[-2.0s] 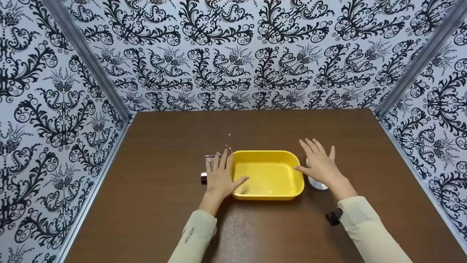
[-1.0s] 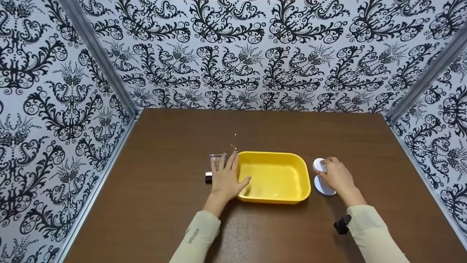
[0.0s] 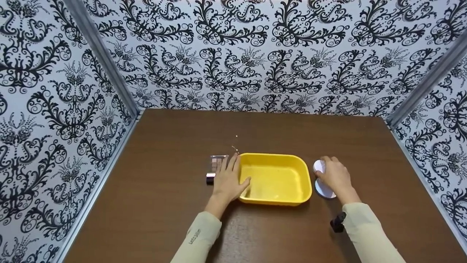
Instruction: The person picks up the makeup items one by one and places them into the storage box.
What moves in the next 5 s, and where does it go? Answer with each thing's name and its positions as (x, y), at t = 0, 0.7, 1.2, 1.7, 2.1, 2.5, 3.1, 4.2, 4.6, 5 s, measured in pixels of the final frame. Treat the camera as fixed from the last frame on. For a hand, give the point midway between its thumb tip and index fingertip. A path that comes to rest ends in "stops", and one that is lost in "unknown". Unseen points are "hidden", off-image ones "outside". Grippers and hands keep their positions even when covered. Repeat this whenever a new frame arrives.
small white cream jar: (320, 167) (308, 152) (286, 155) (272, 159) (263, 162) (252, 168) (245, 173) stops
left hand: (246, 168) (246, 168) (244, 168) (239, 170) (236, 172) (236, 173) (236, 173) (245, 171) stops
right hand: (321, 167) (308, 154) (286, 156) (271, 161) (262, 164) (252, 170) (246, 176) (277, 168) (308, 169) (325, 175)

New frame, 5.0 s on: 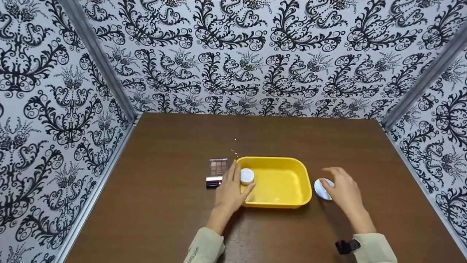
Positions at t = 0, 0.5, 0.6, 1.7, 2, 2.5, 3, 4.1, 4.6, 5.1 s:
round pale blue compact: (325, 188) (326, 189) (326, 189) (323, 179) (315, 170) (288, 169) (267, 177) (264, 179) stops
right hand: (324, 177) (327, 184) (326, 186) (323, 181) (316, 172) (287, 172) (266, 180) (291, 172) stops

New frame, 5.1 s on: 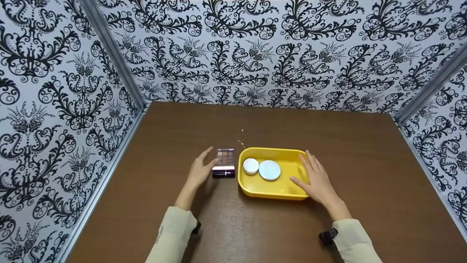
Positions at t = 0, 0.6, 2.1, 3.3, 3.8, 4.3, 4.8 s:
rose gold lipstick: (223, 168) (224, 168) (223, 169) (228, 159) (237, 160) (251, 168) (259, 179)
left hand: (217, 155) (218, 168) (217, 172) (221, 160) (231, 161) (244, 168) (255, 178)

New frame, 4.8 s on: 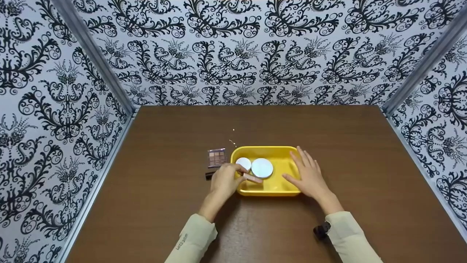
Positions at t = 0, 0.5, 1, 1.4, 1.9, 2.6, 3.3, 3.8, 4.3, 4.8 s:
black lipstick: (215, 175) (215, 175) (215, 175) (215, 175) (215, 175) (219, 172) (226, 158) (247, 160) (257, 172) (256, 181)
left hand: (248, 177) (247, 185) (248, 173) (229, 163) (218, 170) (218, 176) (224, 162) (244, 164) (254, 174) (255, 180)

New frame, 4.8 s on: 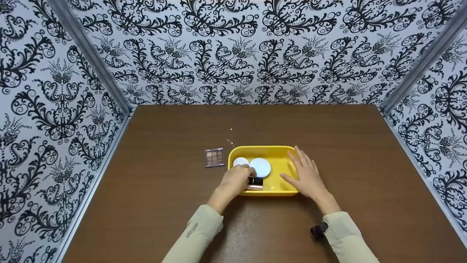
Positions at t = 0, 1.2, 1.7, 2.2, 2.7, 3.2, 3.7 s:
eyeshadow palette: (215, 158) (215, 157) (217, 159) (215, 150) (251, 151) (274, 174) (282, 178)
left hand: (252, 180) (221, 160) (216, 159) (213, 150) (248, 152) (274, 175) (285, 182)

